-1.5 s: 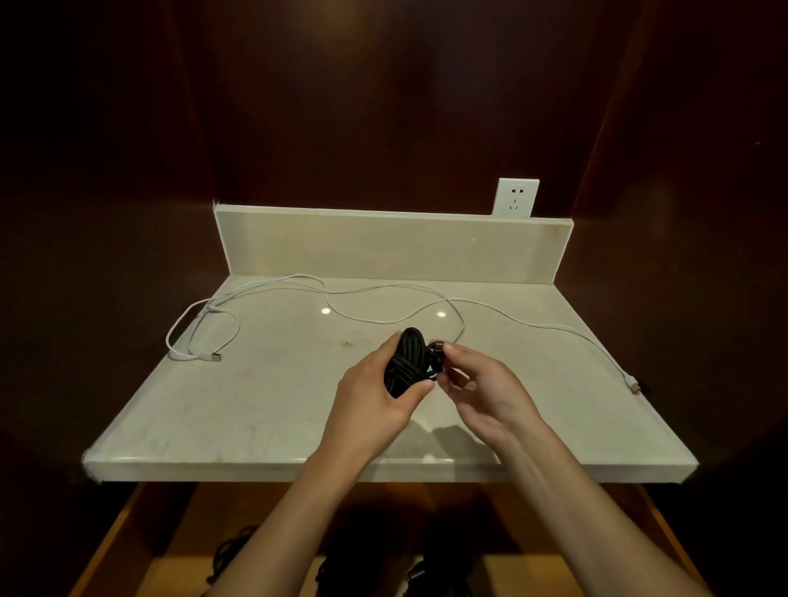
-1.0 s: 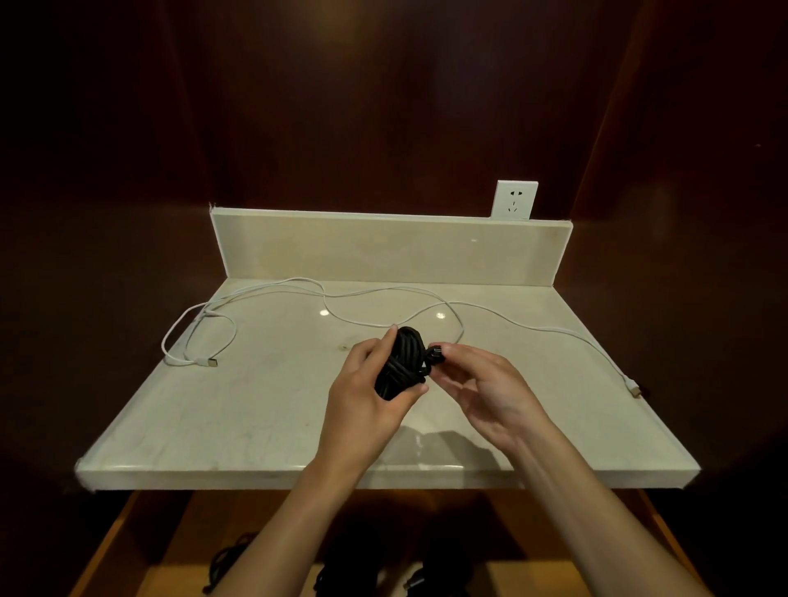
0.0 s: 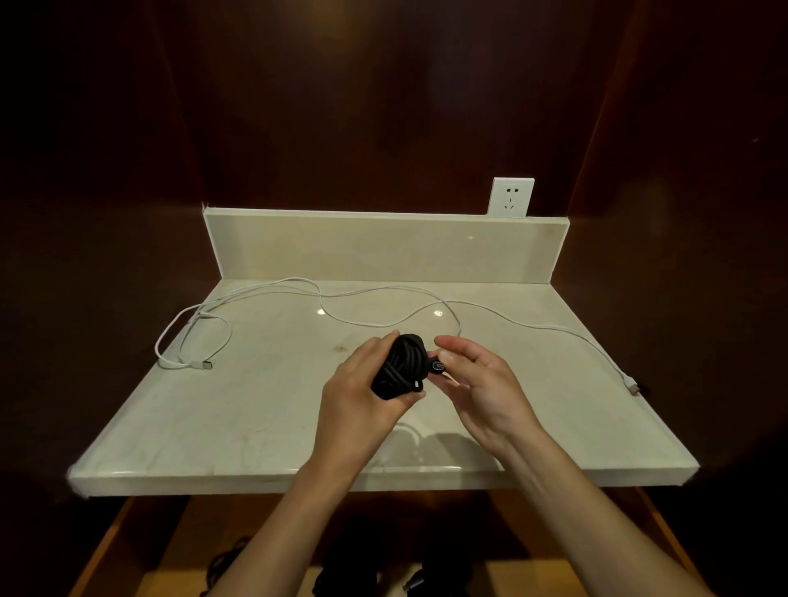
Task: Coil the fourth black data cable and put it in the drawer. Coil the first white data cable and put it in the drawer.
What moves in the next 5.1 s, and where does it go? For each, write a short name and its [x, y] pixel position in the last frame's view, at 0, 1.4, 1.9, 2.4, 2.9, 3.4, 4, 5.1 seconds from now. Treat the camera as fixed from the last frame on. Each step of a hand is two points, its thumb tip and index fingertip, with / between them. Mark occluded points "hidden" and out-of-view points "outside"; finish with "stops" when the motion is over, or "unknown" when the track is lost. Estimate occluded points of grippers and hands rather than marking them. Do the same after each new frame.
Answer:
black data cable: [401, 367] [400, 399] [402, 418] [381, 422] [404, 522] [523, 592] [546, 556] [573, 564]
left hand: [422, 395]/[397, 331] [414, 392]/[415, 379] [418, 400]/[421, 404] [385, 387]/[404, 396] [395, 467]/[424, 481] [514, 544]/[528, 569] [517, 510]/[532, 532] [477, 343]/[488, 344]
right hand: [436, 355]/[431, 341] [435, 354]/[423, 349] [442, 341]/[443, 363] [417, 379]/[402, 382] [421, 487]/[423, 464] [536, 561]/[534, 544] [571, 515]/[552, 531] [532, 367]/[510, 369]

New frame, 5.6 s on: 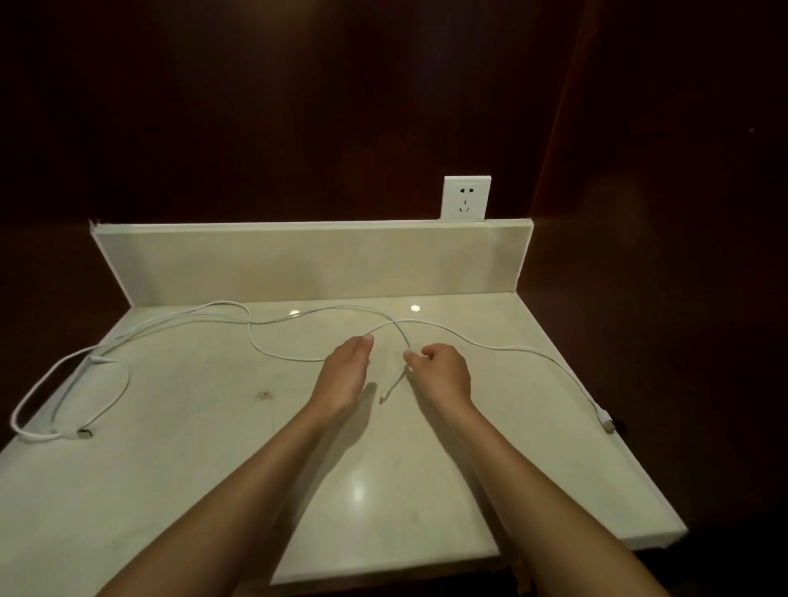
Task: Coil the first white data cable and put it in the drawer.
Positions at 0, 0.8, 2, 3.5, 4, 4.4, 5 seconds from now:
white data cable: [228, 320] [241, 322] [246, 387] [317, 388] [357, 376] [347, 356] [359, 352]
left hand: [369, 334]/[379, 359] [371, 328]/[400, 344] [180, 328]/[191, 366] [65, 256]/[139, 226] [21, 208]/[115, 230] [196, 259]/[288, 370] [238, 310]/[202, 377]
right hand: [407, 351]/[413, 362] [407, 351]/[402, 343] [271, 253]/[258, 294] [289, 314]/[285, 337] [311, 329]/[292, 339] [270, 268]/[259, 280] [285, 316]/[294, 335]

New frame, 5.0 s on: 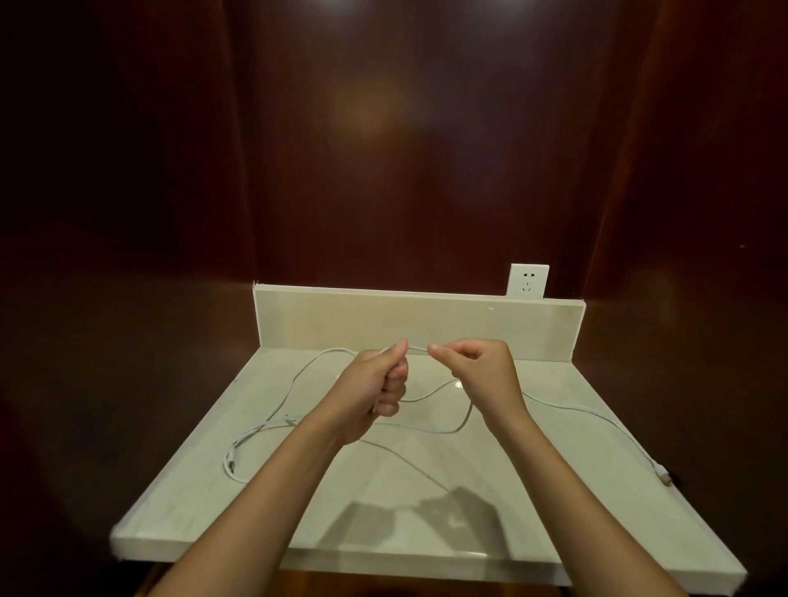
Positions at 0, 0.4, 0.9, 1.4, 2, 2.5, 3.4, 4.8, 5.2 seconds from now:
white data cable: [437, 400] [403, 349] [407, 380] [421, 377] [373, 358] [341, 345] [421, 397] [392, 389] [401, 401]
left hand: [406, 338]/[390, 373] [324, 325]/[361, 318] [346, 295]/[374, 328] [410, 318]/[430, 400] [358, 324]/[387, 345] [315, 305]/[340, 315] [447, 363]/[419, 407] [381, 328]/[405, 392] [390, 336]/[443, 396]
right hand: [430, 345]/[434, 358] [444, 366]/[450, 385] [444, 367]/[437, 367] [429, 334]/[424, 335] [448, 353]/[447, 359] [451, 363]/[454, 367] [427, 352]/[426, 359] [400, 382]/[396, 386] [398, 379]/[389, 372]

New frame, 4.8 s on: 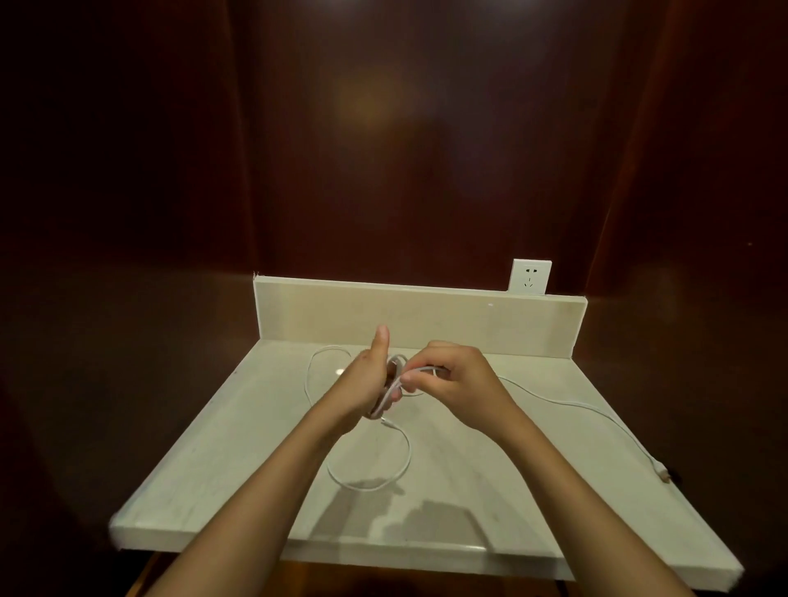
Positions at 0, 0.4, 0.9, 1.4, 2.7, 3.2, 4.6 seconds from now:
white data cable: [394, 382] [403, 394] [413, 388] [409, 403] [401, 396] [396, 366] [402, 379]
left hand: [384, 321]/[407, 385] [393, 329]/[445, 389] [397, 338]/[429, 380] [396, 375]/[393, 413] [385, 358]/[378, 403] [386, 345]/[385, 395] [409, 362]/[411, 389]
right hand: [402, 375]/[398, 378] [400, 371]/[391, 364] [420, 357]/[410, 358] [439, 371]/[427, 374] [418, 362]/[413, 380] [401, 365]/[397, 383] [424, 359]/[406, 369]

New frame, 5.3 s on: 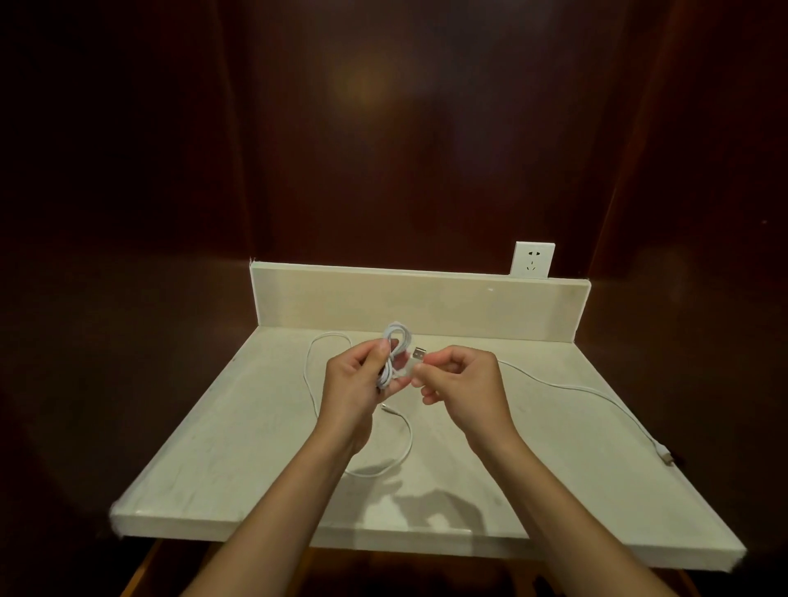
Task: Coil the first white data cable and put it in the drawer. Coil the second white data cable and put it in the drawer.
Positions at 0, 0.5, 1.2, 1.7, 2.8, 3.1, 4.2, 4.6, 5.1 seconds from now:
white data cable: [394, 354] [403, 355] [405, 356] [409, 366] outside outside outside stops
left hand: [385, 343]/[403, 348] [394, 344]/[414, 342] [398, 344]/[407, 323] [397, 352]/[410, 333] outside outside [611, 538]/[645, 556] [574, 420]/[600, 438] [592, 384]/[582, 379]
right hand: [415, 368]/[420, 370] [410, 357]/[413, 364] [412, 350]/[417, 340] [417, 354]/[409, 346] outside outside [707, 579]/[663, 568] [651, 452]/[620, 447] [619, 403]/[622, 397]

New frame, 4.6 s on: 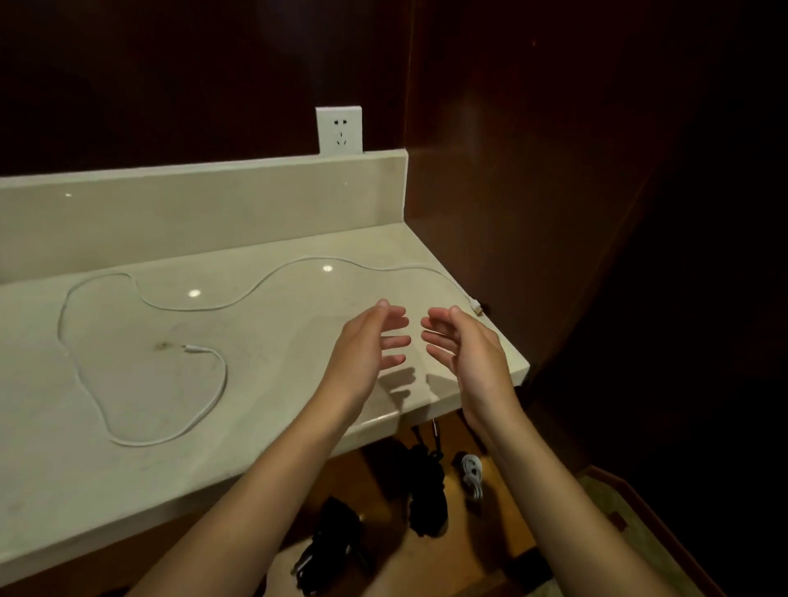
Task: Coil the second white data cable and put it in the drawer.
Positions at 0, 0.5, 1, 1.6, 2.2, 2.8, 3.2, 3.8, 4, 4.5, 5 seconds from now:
white data cable: [166, 308] [166, 308] [186, 314] [186, 304] [137, 279] [109, 275] [129, 278] [134, 277] [134, 284] [142, 299] [214, 320]
left hand: [379, 301]/[408, 311] [408, 257]/[403, 254] [395, 264]/[392, 273] [340, 231]/[337, 220] [240, 313]/[254, 336] [203, 408]/[222, 462] [75, 400]/[126, 372] [76, 394]/[151, 390] [148, 383]/[221, 421] [220, 430]/[212, 487] [110, 407]/[164, 380]
right hand: [450, 312]/[424, 315] [435, 269]/[439, 262] [418, 272]/[417, 275] [389, 229]/[371, 229] [252, 258]/[261, 274] [196, 357]/[199, 381] [204, 420]/[213, 449] [219, 447]/[219, 453] [202, 438]/[198, 451] [242, 404]/[239, 406] [244, 410]/[255, 426]

